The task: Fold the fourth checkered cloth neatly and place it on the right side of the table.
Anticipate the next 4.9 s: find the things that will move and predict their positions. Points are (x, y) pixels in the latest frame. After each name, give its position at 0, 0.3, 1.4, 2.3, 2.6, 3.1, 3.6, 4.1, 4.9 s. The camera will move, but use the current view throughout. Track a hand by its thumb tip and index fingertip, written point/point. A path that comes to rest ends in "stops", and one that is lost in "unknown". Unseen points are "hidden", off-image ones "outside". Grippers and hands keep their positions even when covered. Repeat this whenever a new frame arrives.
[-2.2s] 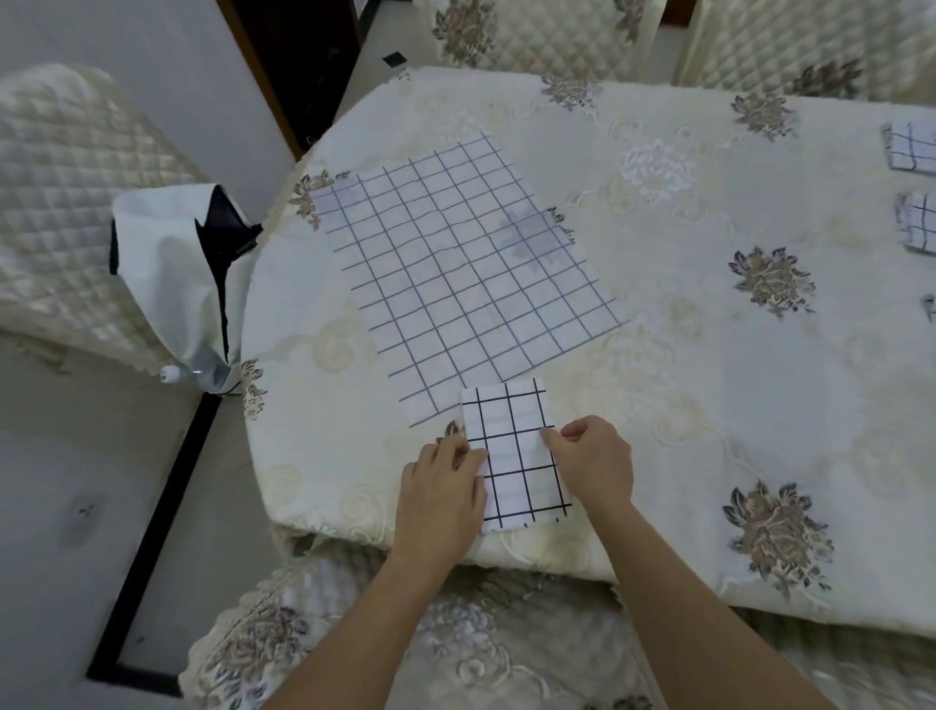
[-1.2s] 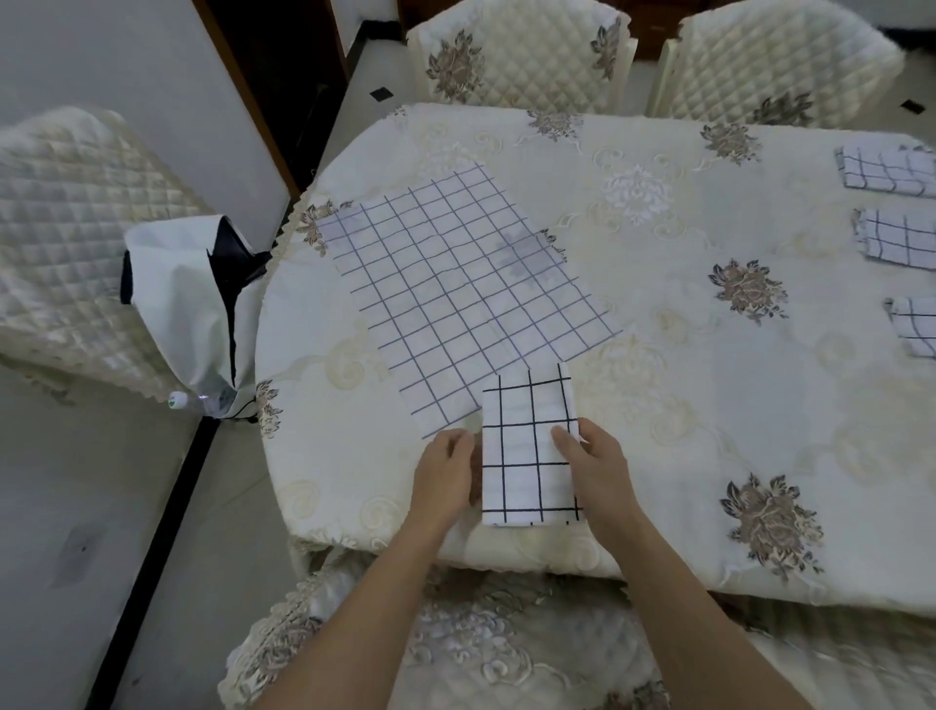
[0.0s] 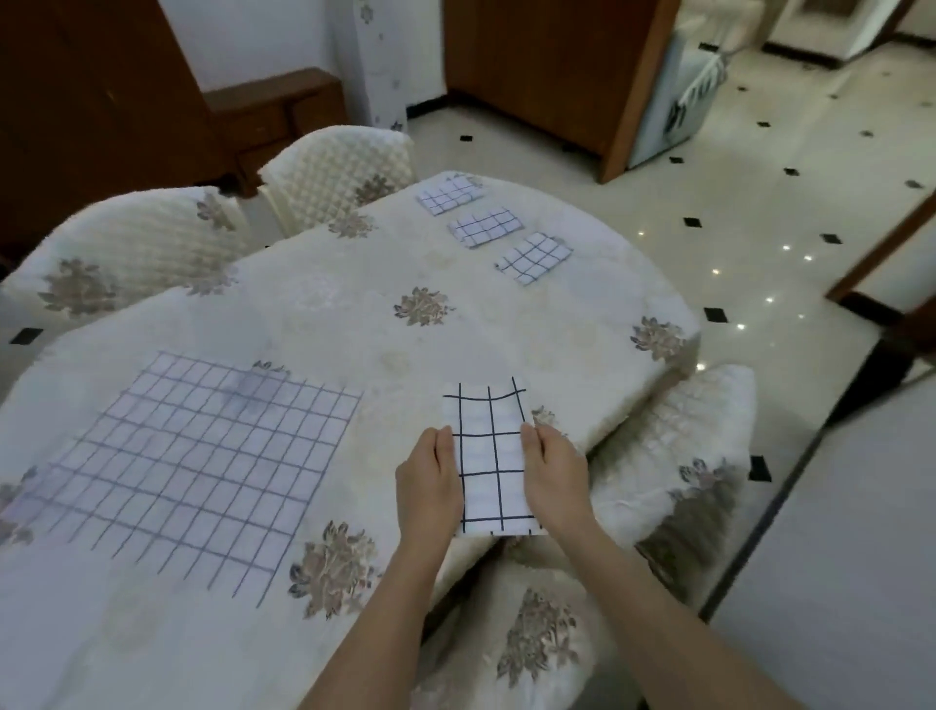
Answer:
white checkered cloth: (491, 458) (652, 450) outside outside (921, 189) (805, 120) (702, 141) (623, 166) (606, 219)
left hand: (443, 431)/(447, 470) (603, 406)/(599, 444) outside outside/(930, 221) (890, 176)/(887, 190) (770, 126)/(778, 139) (664, 173)/(678, 182) (591, 214)/(611, 215) (599, 271)/(605, 270)
right hand: (528, 427)/(525, 461) (697, 431)/(692, 471) outside outside outside/(932, 211) (797, 126)/(807, 136) (667, 153)/(682, 161) (580, 186)/(597, 190) (562, 250)/(573, 247)

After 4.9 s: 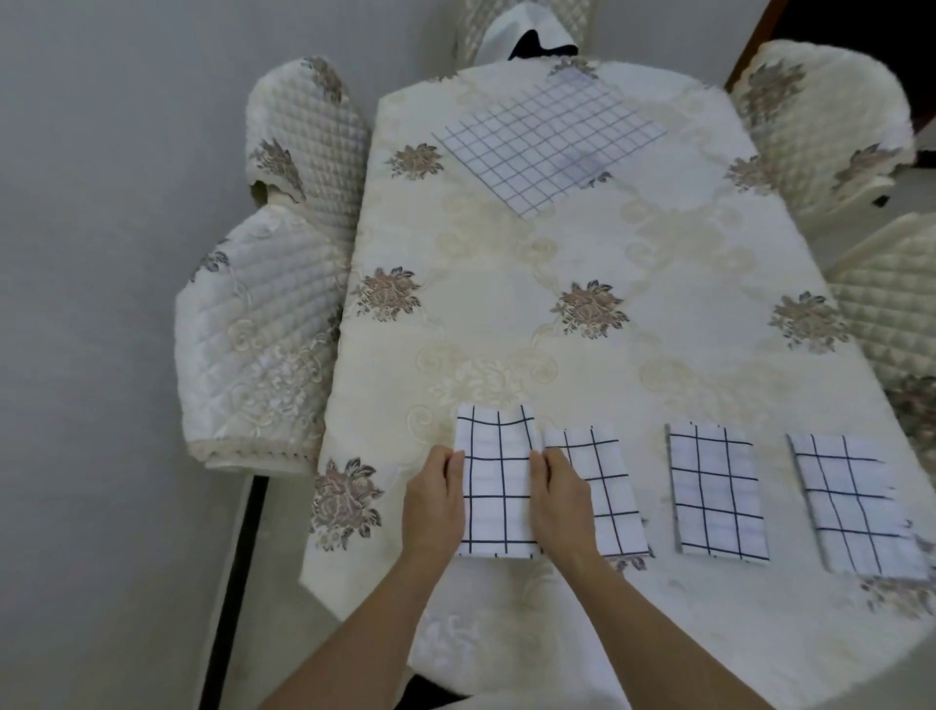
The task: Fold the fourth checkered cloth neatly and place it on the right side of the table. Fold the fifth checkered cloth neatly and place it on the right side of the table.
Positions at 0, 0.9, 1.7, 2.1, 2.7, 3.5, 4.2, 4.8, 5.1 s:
white checkered cloth: (497, 482) (470, 503) (475, 491) stops
left hand: (457, 454)/(459, 478) (435, 480)/(434, 490) (435, 445)/(430, 435) (503, 331)/(490, 291) (663, 369)/(654, 314) outside outside outside outside
right hand: (537, 455)/(538, 487) (512, 482)/(513, 491) (525, 451)/(534, 444) (563, 342)/(576, 301) (736, 387)/(764, 346) outside outside outside outside

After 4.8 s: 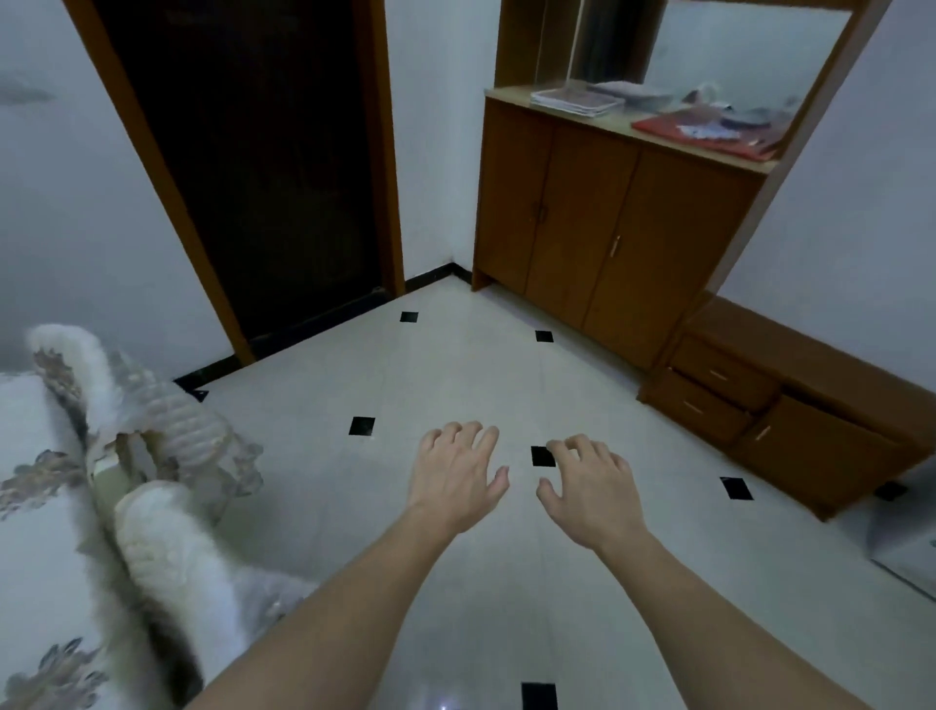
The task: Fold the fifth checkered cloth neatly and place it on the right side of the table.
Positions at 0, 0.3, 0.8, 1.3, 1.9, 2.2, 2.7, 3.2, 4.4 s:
left hand: (503, 470)/(485, 444) (453, 376)/(437, 362) (367, 267)/(350, 258) (261, 250)/(237, 249) (84, 243)/(57, 246) (14, 256)/outside outside outside outside
right hand: (543, 482)/(549, 451) (481, 382)/(485, 362) (403, 268)/(402, 258) (291, 244)/(282, 237) (114, 237)/(104, 233) (47, 249)/(38, 247) outside outside outside

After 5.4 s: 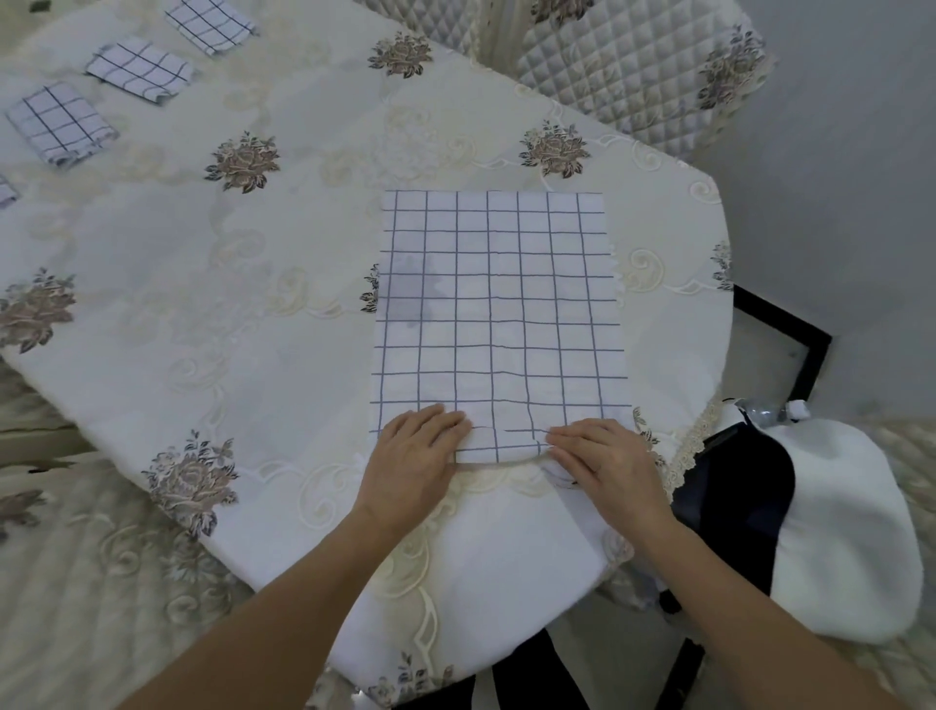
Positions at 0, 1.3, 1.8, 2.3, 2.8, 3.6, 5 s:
white checkered cloth: (497, 322) (429, 494) (458, 419) (446, 408) (418, 426) stops
left hand: (446, 456)/(461, 426) (328, 474)/(317, 503) (357, 360)/(358, 366) (416, 430)/(410, 390) (410, 489)/(392, 433) (402, 475)/(386, 421) (406, 459)/(390, 402)
right hand: (553, 449)/(551, 436) (545, 481)/(542, 480) (547, 354)/(546, 358) (504, 396)/(513, 368) (486, 470)/(511, 417) (508, 450)/(532, 399) (469, 454)/(494, 398)

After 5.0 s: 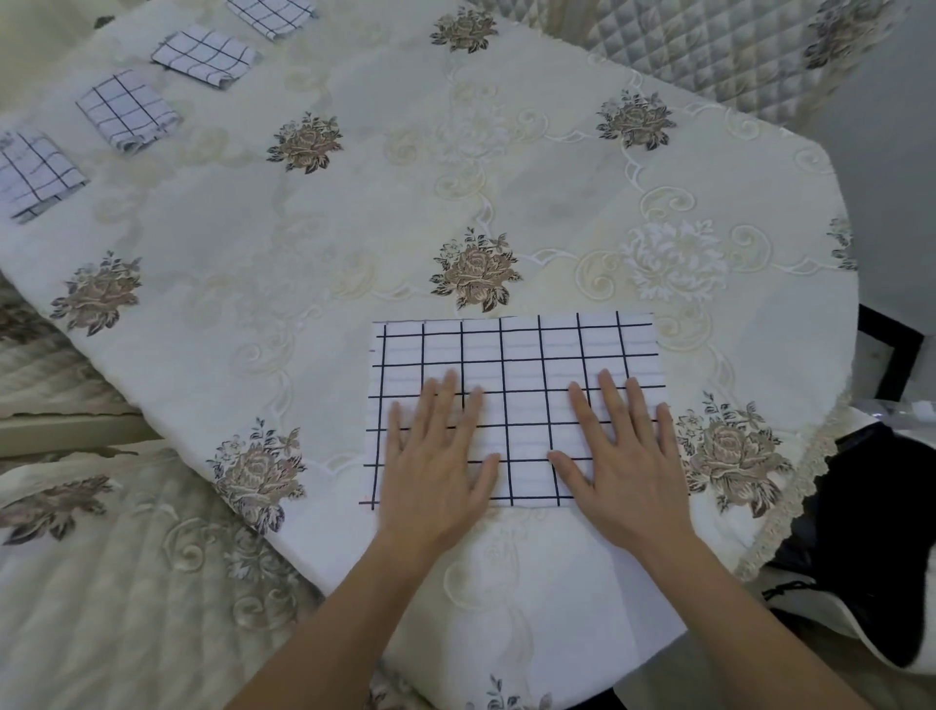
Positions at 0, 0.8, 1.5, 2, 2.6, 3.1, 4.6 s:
white checkered cloth: (515, 410) (515, 410) (515, 410) (515, 410) (564, 431) (617, 422) (636, 358)
left hand: (488, 455)/(469, 391) (454, 473)/(432, 408) (488, 390)/(469, 336) (554, 361)/(576, 327) (647, 383)/(689, 385) (688, 357)/(718, 350) (641, 235)/(632, 230)
right hand: (561, 451)/(585, 388) (443, 461)/(469, 403) (581, 452)/(615, 391) (643, 434)/(665, 397) (654, 423)/(698, 437) (720, 395)/(738, 401) (663, 416)/(640, 365)

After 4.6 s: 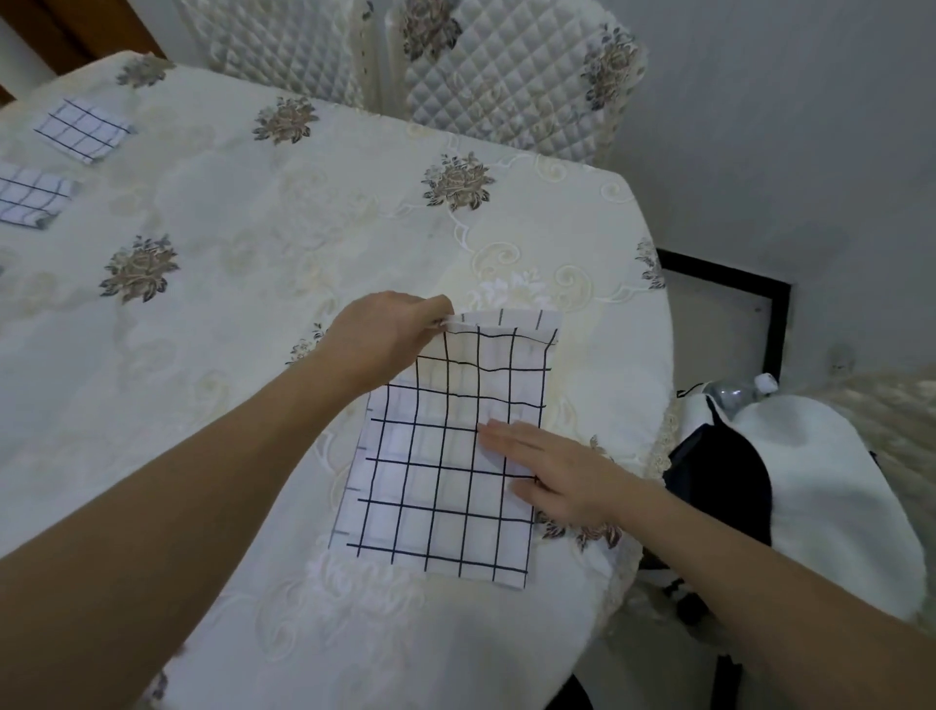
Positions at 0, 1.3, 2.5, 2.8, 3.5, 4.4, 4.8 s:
white checkered cloth: (453, 447) (447, 495) (443, 500) stops
left hand: (442, 325)/(434, 321) (392, 532)/(405, 517) (368, 569)/(389, 536) (416, 509)/(427, 478) (432, 483)/(414, 419) (414, 507)/(392, 445) (439, 501)/(423, 434)
right hand: (511, 477)/(483, 432) (547, 531)/(540, 507) (514, 582)/(489, 528) (482, 591)/(483, 525) (470, 485)/(518, 435) (488, 530)/(539, 475) (473, 504)/(523, 452)

